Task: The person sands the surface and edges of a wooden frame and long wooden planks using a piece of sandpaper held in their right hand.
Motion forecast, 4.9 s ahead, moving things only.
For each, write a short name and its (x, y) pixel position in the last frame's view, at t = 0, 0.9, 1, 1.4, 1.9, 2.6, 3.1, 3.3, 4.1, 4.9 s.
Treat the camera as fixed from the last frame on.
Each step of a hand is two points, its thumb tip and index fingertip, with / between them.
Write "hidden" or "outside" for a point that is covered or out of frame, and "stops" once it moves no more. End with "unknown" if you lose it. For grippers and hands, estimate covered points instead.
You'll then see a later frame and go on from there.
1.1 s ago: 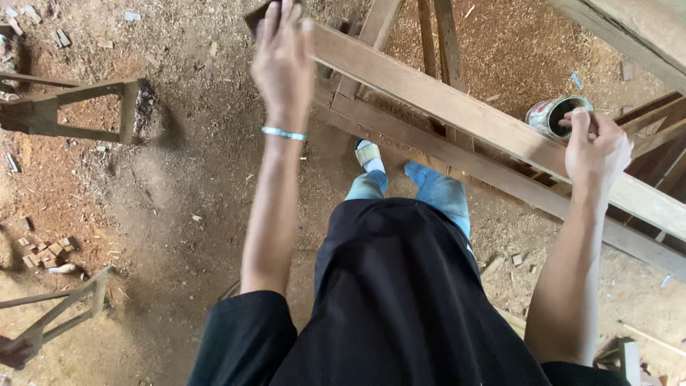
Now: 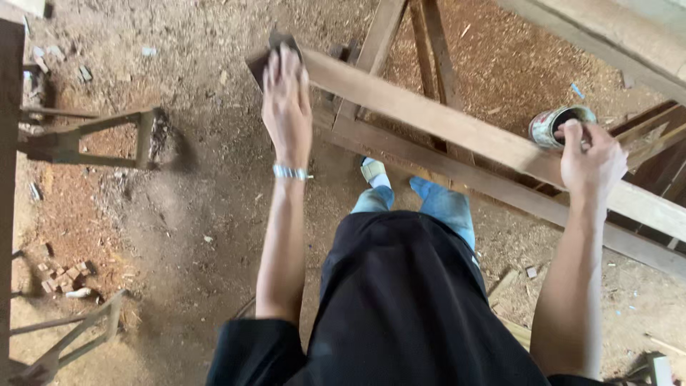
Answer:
piece of sandpaper: (272, 58) (261, 90) (257, 81) (285, 62) (275, 59) (278, 91) (266, 90) (280, 77) (275, 102) (281, 80)
left hand: (299, 69)/(289, 49) (257, 94)/(249, 77) (251, 74)/(250, 67) (296, 58)/(295, 64) (300, 56)/(289, 38) (300, 94)/(293, 71) (290, 109)/(284, 80) (298, 87)/(292, 61) (284, 126)/(278, 100) (297, 116)/(284, 85)
right hand: (574, 125)/(563, 130) (580, 132)/(581, 133) (579, 136)/(580, 138) (571, 136)/(566, 147) (563, 136)/(560, 144) (473, 141)/(491, 118) (320, 126)/(340, 89) (323, 121)/(337, 85) (323, 127)/(343, 91) (329, 127)/(345, 96)

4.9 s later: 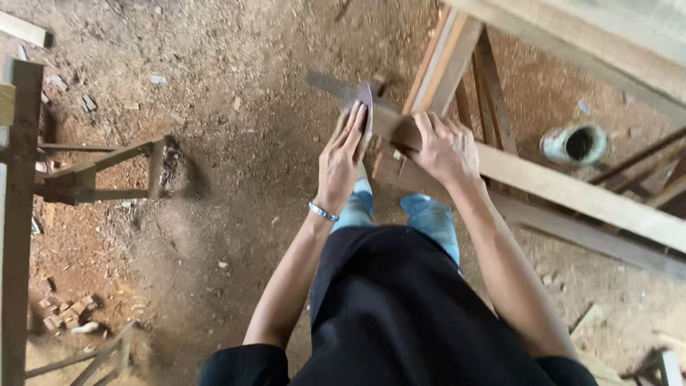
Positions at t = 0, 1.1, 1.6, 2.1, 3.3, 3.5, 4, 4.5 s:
piece of sandpaper: (359, 102) (351, 122) (359, 119) (361, 116) (369, 106) (359, 122) (369, 109) (367, 147)
left hand: (371, 136)/(363, 107) (372, 142)/(373, 117) (374, 144)/(378, 119) (364, 137)/(376, 115) (379, 120)/(380, 100) (374, 141)/(378, 117) (390, 127)/(389, 106) (381, 165)/(384, 142)
right hand: (398, 146)/(416, 116) (396, 154)/(412, 121) (399, 146)/(414, 118) (415, 135)/(418, 116) (398, 154)/(420, 126) stops

